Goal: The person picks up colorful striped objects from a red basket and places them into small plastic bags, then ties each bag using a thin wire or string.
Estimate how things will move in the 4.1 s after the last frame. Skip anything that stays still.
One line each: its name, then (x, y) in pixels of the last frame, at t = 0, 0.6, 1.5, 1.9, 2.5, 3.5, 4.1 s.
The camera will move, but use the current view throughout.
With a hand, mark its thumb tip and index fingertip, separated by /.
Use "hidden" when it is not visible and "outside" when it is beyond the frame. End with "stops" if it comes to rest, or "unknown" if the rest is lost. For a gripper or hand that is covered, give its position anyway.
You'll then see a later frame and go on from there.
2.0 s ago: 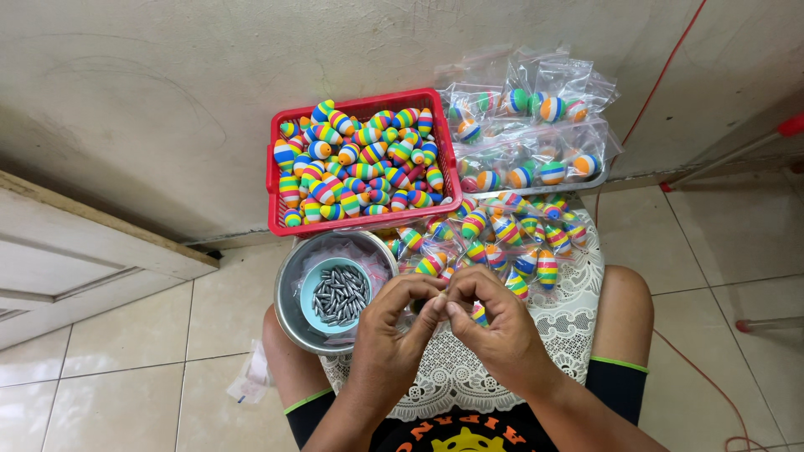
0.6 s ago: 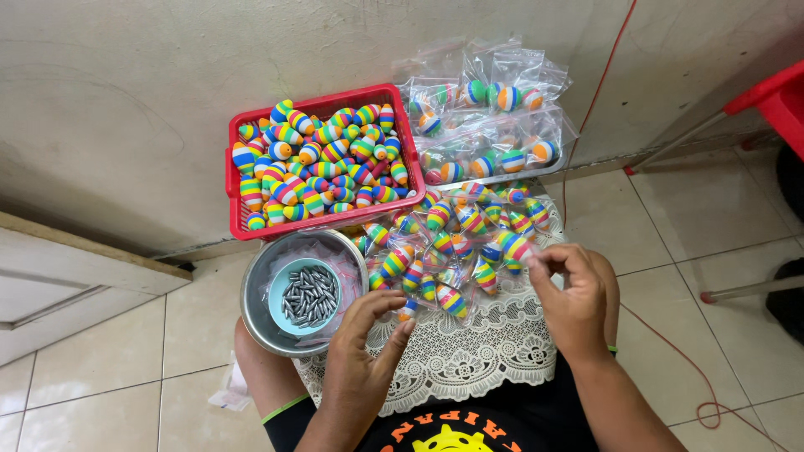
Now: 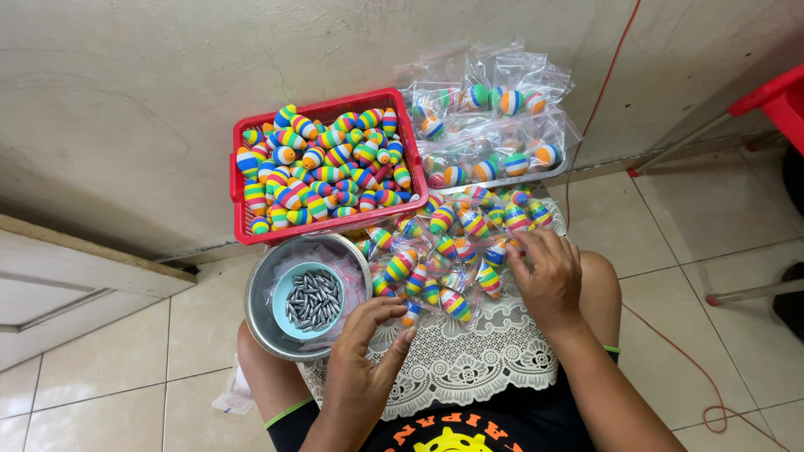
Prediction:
left hand: (413, 331)/(409, 314) (405, 333)/(401, 314) (391, 328)/(389, 311) (392, 327)/(390, 311) (369, 325)/(367, 308) (348, 315)/(348, 305) (346, 305)/(351, 301)
right hand: (513, 248)/(516, 233) (565, 229)/(572, 207) (569, 206)/(556, 190) (557, 217)/(530, 204) (577, 202)/(552, 191) (461, 373)/(454, 358) (455, 371)/(450, 357)

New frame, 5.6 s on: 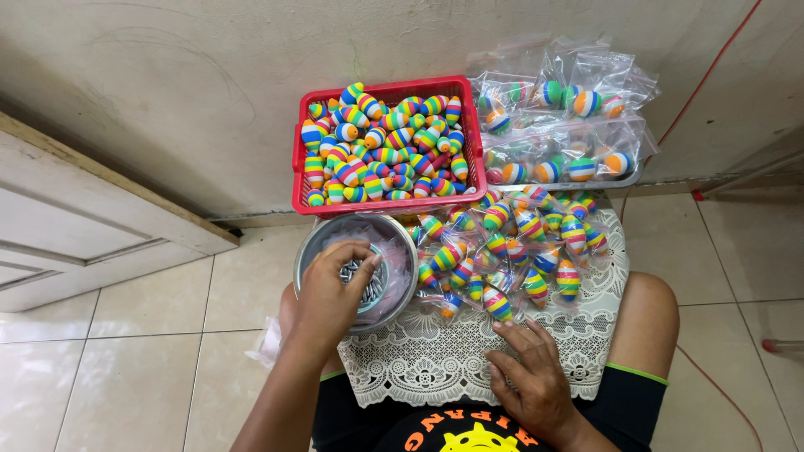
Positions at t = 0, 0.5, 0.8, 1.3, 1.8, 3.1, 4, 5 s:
small clear zip bag: (374, 260) (381, 266) (451, 311) (461, 288) (460, 291) (453, 324) (450, 312) (453, 316)
left hand: (378, 259)/(375, 262) (380, 269)/(376, 263) (453, 313)/(454, 305) (443, 310)/(439, 309) (432, 301)/(432, 305) (471, 338)/(466, 305) (462, 325)/(454, 284) (474, 330)/(461, 280)
right hand: (491, 367)/(487, 353) (495, 362)/(488, 350) (457, 304)/(454, 298) (489, 274)/(484, 280) (486, 292)/(484, 286) (473, 328)/(459, 317) (463, 325)/(450, 319) (460, 316)/(455, 320)

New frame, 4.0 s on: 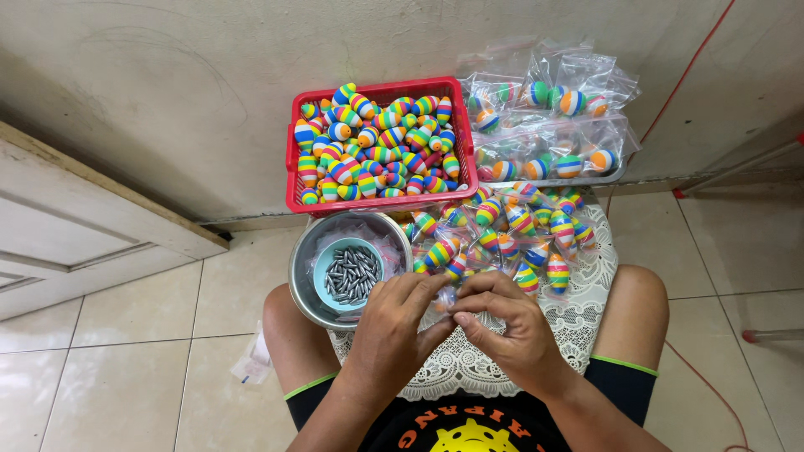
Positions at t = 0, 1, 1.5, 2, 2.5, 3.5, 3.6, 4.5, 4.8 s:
small clear zip bag: (445, 305) (448, 309) (441, 330) (443, 311) (443, 306) (446, 310) (445, 310) (431, 299) (422, 295)
left hand: (457, 317)/(448, 278) (469, 322)/(455, 274) (461, 347)/(463, 288) (460, 330)/(450, 286) (458, 327)/(449, 286) (459, 320)/(453, 286) (458, 323)/(451, 286) (446, 307)/(438, 277) (439, 303)/(434, 268)
right hand: (458, 317)/(446, 311) (455, 308)/(450, 312) (445, 335)/(446, 333) (453, 326)/(443, 321) (447, 324)/(444, 321) (452, 325)/(441, 317) (451, 329)/(438, 315) (447, 313)/(433, 301) (442, 300)/(430, 294)

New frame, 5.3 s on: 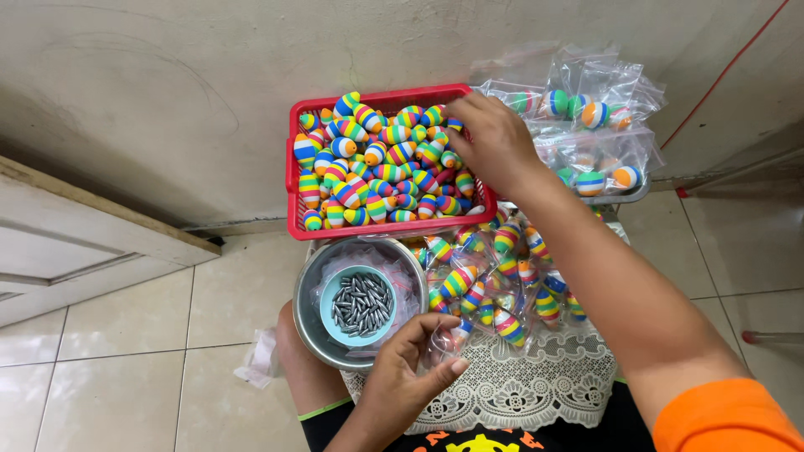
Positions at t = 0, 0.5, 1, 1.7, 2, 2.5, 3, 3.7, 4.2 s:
small clear zip bag: (442, 344) (408, 331) (420, 313) (460, 330) (472, 328) (461, 321) (458, 323) (474, 331) (476, 331)
rainbow-striped float with orange tip: hidden hidden (482, 261) (476, 322) (479, 322) (457, 320) (450, 322) (468, 338) (472, 335)
left hand: (465, 362)/(458, 325) (438, 342)/(420, 300) (451, 325)/(431, 273) (486, 342)/(472, 292) (501, 343)/(480, 289) (488, 340)/(448, 263) (479, 334)/(461, 293) (488, 331)/(485, 331) (479, 317)/(487, 323)
right hand: (450, 131)/(445, 114) (442, 115)/(437, 98) (495, 284)/(475, 246) (497, 337)/(492, 315) (488, 345)/(490, 312) (491, 325)/(488, 326) (490, 328)/(483, 335) (494, 339)/(493, 340) (492, 333)/(488, 330)

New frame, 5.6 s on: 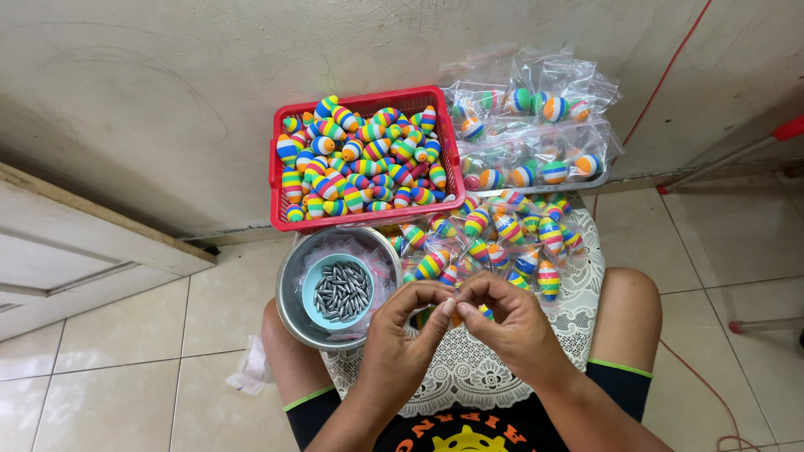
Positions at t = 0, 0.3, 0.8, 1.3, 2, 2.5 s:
small clear zip bag: (442, 311) (441, 314) (440, 320) (440, 321) (439, 319) (454, 361)
rainbow-striped float with orange tip: (437, 316) (439, 322) (433, 329) (437, 327) (433, 326) (449, 366)
left hand: (454, 302)/(454, 307) (455, 306)/(453, 310) (454, 313)/(451, 319) (438, 302)/(438, 306) (426, 300)/(431, 304) (449, 350)/(450, 354)
right hand: (456, 306)/(456, 306) (455, 310)/(454, 313) (452, 317)/(453, 325) (455, 323)/(457, 330) (457, 334)/(459, 340) (463, 380)/(459, 362)

